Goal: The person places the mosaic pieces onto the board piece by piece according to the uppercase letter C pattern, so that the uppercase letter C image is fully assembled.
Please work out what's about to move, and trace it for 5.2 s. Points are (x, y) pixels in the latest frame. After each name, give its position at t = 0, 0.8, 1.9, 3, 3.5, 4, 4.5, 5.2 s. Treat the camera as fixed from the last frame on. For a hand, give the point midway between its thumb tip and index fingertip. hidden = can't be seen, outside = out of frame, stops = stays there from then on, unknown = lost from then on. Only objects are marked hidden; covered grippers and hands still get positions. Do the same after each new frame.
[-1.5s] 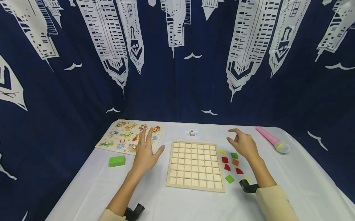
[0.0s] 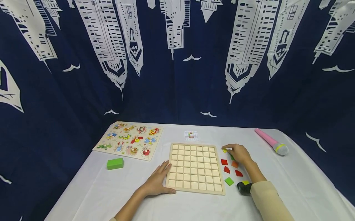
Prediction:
yellow quarter-circle tile: (225, 151) (229, 151) (207, 147) (198, 153) stops
right hand: (229, 149) (236, 152) (211, 147) (201, 154) (201, 154) (217, 147) (241, 155) (231, 161)

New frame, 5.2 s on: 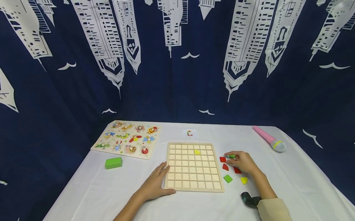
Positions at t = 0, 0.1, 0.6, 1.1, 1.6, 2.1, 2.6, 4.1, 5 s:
red square tile: (222, 160) (222, 160) (217, 151) (193, 145) (191, 151) stops
yellow quarter-circle tile: (244, 180) (244, 180) (244, 180) (244, 180) (244, 180) (244, 180) (244, 180) (249, 179) (250, 177)
right hand: (229, 159) (228, 159) (222, 152) (198, 146) (195, 151) (212, 149) (241, 165) (250, 180) (255, 179)

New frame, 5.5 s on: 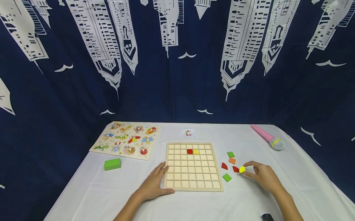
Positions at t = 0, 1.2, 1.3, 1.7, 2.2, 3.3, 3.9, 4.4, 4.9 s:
yellow quarter-circle tile: (242, 169) (183, 151) stops
green square tile: (231, 155) (231, 155) (231, 155) (231, 155) (231, 155) (214, 151) (184, 156) stops
right hand: (246, 169) (188, 151) (188, 151) (188, 151) (207, 147) (220, 151) (189, 155) (189, 156) (193, 159)

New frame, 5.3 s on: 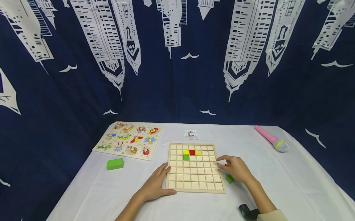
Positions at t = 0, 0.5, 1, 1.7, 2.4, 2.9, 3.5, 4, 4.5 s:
green square tile: (230, 179) (230, 179) (215, 166) (187, 163) stops
right hand: (221, 164) (234, 178) (220, 167) (192, 163) (203, 163) (230, 168) stops

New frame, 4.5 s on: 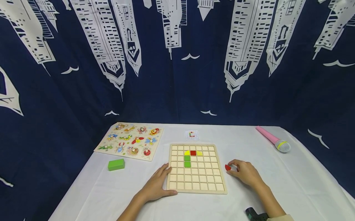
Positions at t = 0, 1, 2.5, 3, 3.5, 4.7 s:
red quarter-circle tile: (228, 168) (189, 169) stops
orange square tile: (236, 163) (236, 163) (235, 162) (236, 161) (210, 163) (195, 171)
right hand: (231, 168) (193, 170) (238, 160) (242, 162) (216, 163) (232, 168)

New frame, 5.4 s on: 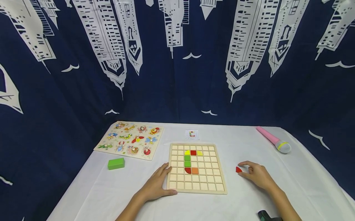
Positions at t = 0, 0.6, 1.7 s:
red quarter-circle tile: (239, 170) (240, 173) (208, 168)
right hand: (242, 169) (242, 173) (212, 169)

